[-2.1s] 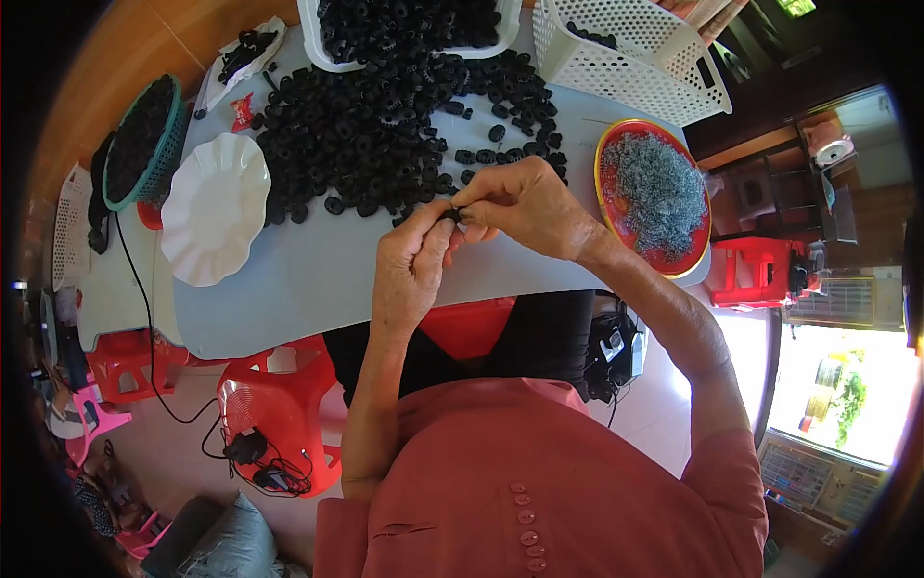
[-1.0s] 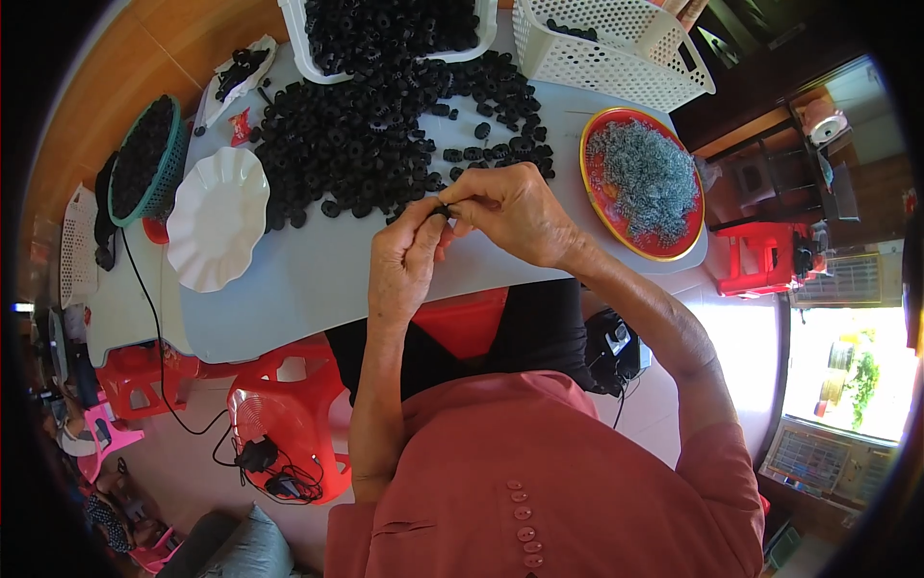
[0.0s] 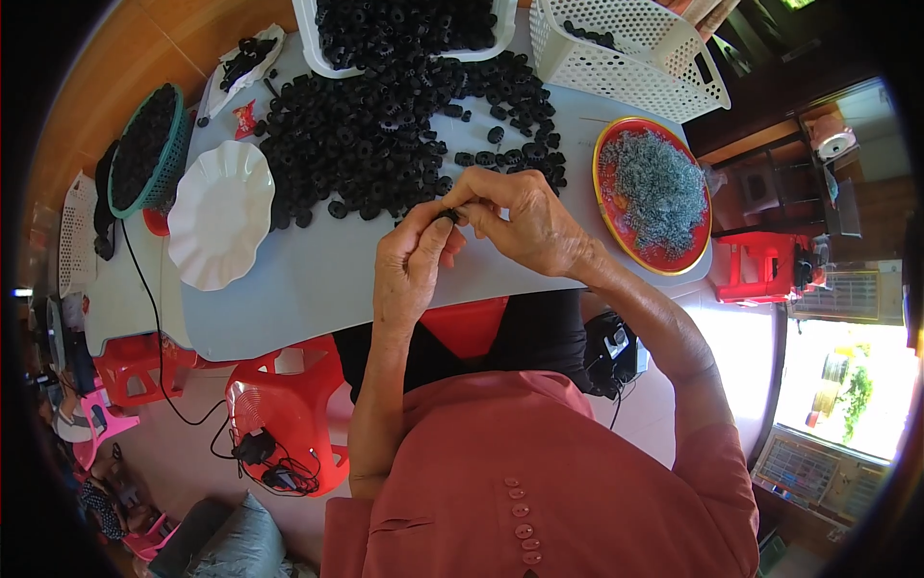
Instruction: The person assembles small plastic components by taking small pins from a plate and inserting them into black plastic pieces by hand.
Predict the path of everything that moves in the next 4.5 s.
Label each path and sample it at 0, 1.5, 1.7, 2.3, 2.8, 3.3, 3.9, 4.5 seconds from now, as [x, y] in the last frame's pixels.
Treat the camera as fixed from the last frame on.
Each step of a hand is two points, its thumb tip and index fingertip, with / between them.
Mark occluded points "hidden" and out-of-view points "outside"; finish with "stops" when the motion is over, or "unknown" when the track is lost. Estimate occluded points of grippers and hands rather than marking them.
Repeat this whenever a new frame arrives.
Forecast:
black plastic ring piece: [449, 215] [445, 208] [445, 209] [443, 212] [436, 210] [430, 204] [431, 200] [442, 200]
left hand: [446, 218]/[460, 210] [442, 213]/[452, 204] [445, 215]/[454, 206] [445, 215]/[454, 205] [436, 211]/[448, 204] [425, 210]/[440, 197] [415, 206]/[434, 192] [430, 207]/[454, 195]
right hand: [466, 206]/[454, 203] [466, 200]/[454, 199] [464, 203]/[456, 201] [463, 202]/[451, 203] [458, 205]/[446, 199] [451, 212]/[431, 185] [436, 225]/[431, 166] [441, 222]/[443, 183]

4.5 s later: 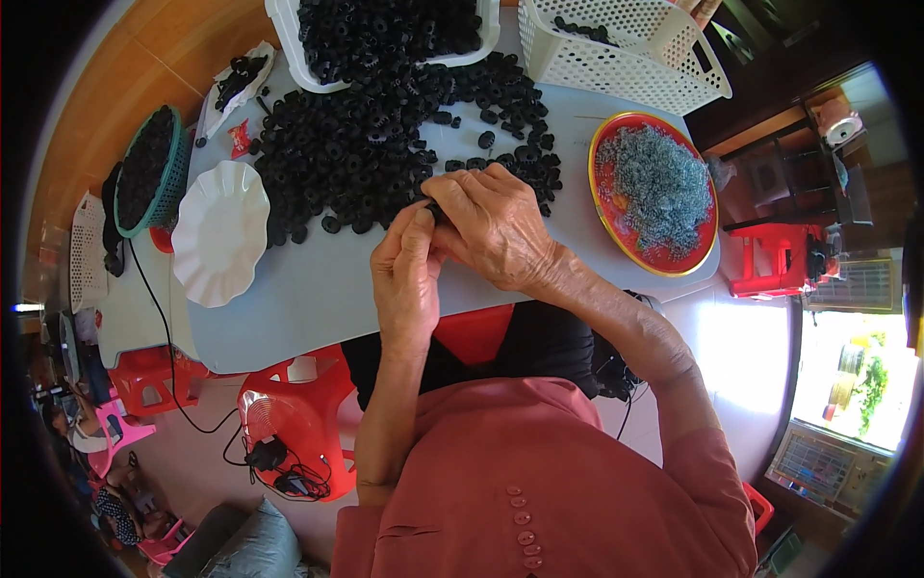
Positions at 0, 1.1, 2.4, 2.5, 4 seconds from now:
black plastic ring piece: [435, 210] [570, 29] hidden hidden hidden
black plastic ring piece: hidden hidden [479, 218] [480, 217] [501, 226]
left hand: [422, 218]/[447, 203] [391, 216]/[432, 211] [486, 221]/[490, 210] [488, 221]/[492, 212] [499, 229]/[516, 217]
right hand: [435, 232]/[434, 192] [555, 45]/[570, 10] [534, 205]/[525, 186] [556, 190]/[547, 175] [523, 215]/[507, 211]

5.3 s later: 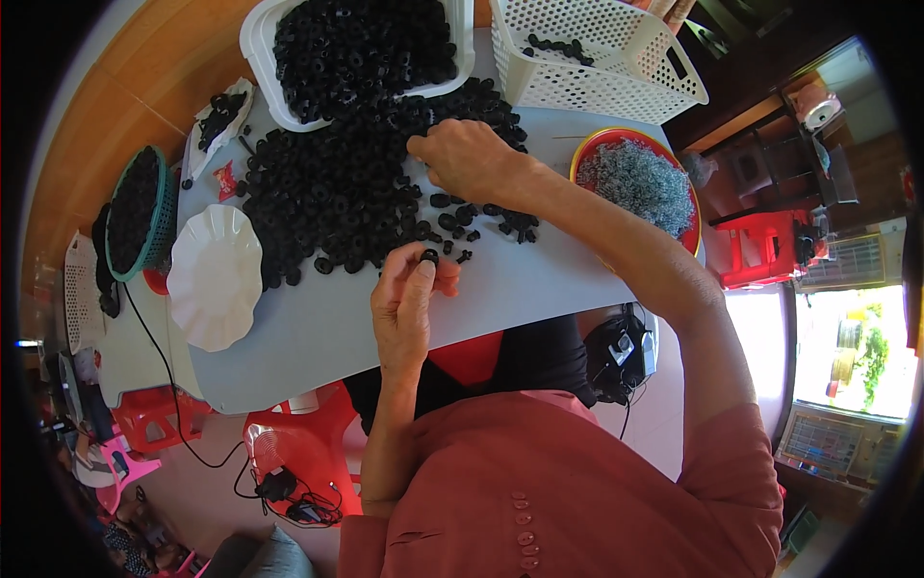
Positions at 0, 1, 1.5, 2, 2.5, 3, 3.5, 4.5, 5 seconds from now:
left hand: [424, 264]/[433, 247] [415, 261]/[424, 243] [421, 262]/[430, 246] [425, 259]/[435, 245] [428, 260]/[440, 249] [432, 261]/[442, 247] [433, 257]/[444, 248] [440, 259]/[453, 249] [444, 254]/[454, 246]
right hand: [439, 165]/[433, 155] [456, 193]/[445, 185] [459, 208]/[453, 203] [453, 207]/[448, 200] [446, 255]/[435, 252] [456, 245]/[440, 249] [453, 249]/[440, 248] [457, 247]/[452, 247] [459, 246]/[453, 243]

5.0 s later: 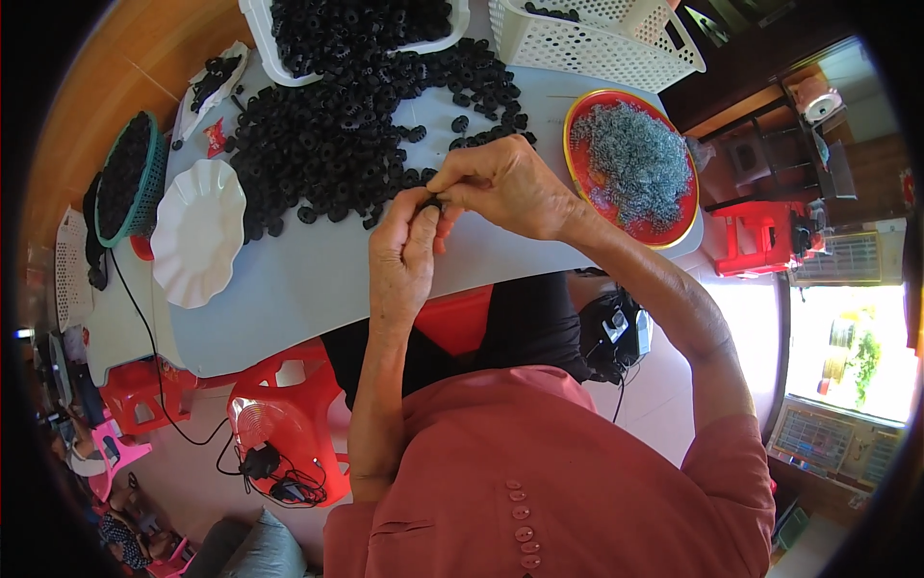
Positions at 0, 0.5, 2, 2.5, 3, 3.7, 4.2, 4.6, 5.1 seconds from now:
black plastic ring piece: [416, 133] [416, 133] [416, 133] [416, 133] [416, 133] hidden hidden [485, 213] [511, 211]
left hand: [432, 204]/[444, 197] [434, 202]/[445, 197] [413, 199]/[429, 194] [406, 199]/[435, 201] [374, 194]/[419, 197] [412, 211]/[417, 196] [433, 202]/[445, 194] [473, 214]/[483, 199] [500, 216]/[509, 202]
right hand: [448, 196]/[442, 193] [452, 190]/[442, 191] [436, 221]/[418, 169] [428, 225]/[420, 181] [472, 130]/[487, 100] [428, 138]/[423, 136] [468, 213]/[465, 201] [587, 186]/[585, 182] [604, 166]/[594, 166]

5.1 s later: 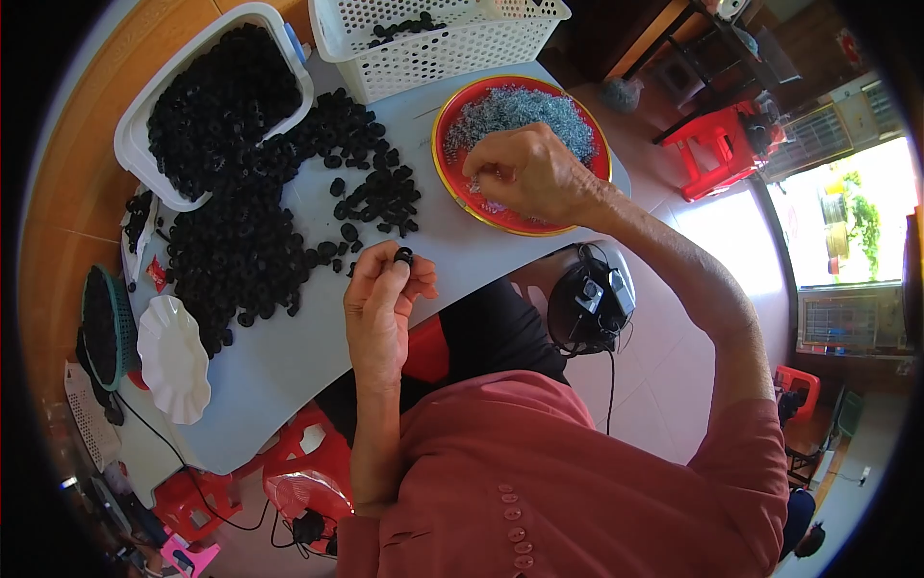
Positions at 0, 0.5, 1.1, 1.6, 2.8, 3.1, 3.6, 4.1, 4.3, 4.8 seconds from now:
black plastic ring piece: [403, 257] [397, 257] [405, 257] [359, 282] [334, 284] [343, 283] stops
left hand: [396, 265]/[401, 248] [391, 266]/[396, 251] [404, 263]/[409, 250] [370, 279]/[380, 268] [338, 288]/[349, 271] [344, 287]/[355, 270] [347, 283]/[358, 268] [350, 281]/[365, 266] [352, 281]/[367, 266] unknown
right hand: [483, 170]/[476, 174] [499, 205]/[502, 199] [438, 239]/[431, 235] [376, 269]/[367, 266] [351, 269]/[341, 272] [359, 263]/[350, 259] [358, 266]/[344, 271] [365, 268]/[353, 270] stops

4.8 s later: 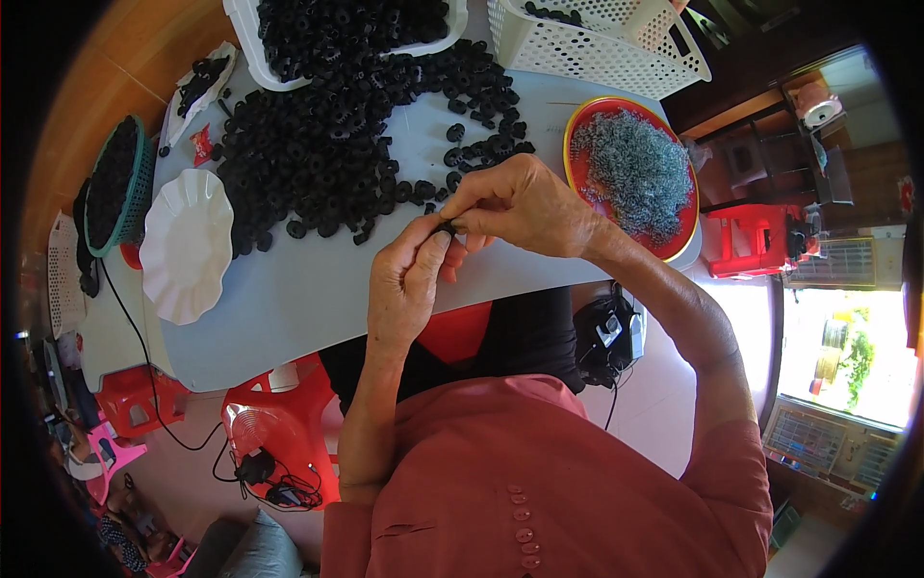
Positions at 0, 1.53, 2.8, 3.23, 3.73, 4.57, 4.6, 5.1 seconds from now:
right hand: [462, 221]/[449, 220] [462, 214]/[448, 210] [456, 209]/[455, 204] [468, 212]/[449, 208] [466, 210]/[448, 207] [460, 234]/[448, 188] [457, 236]/[447, 186] [459, 251]/[452, 213]

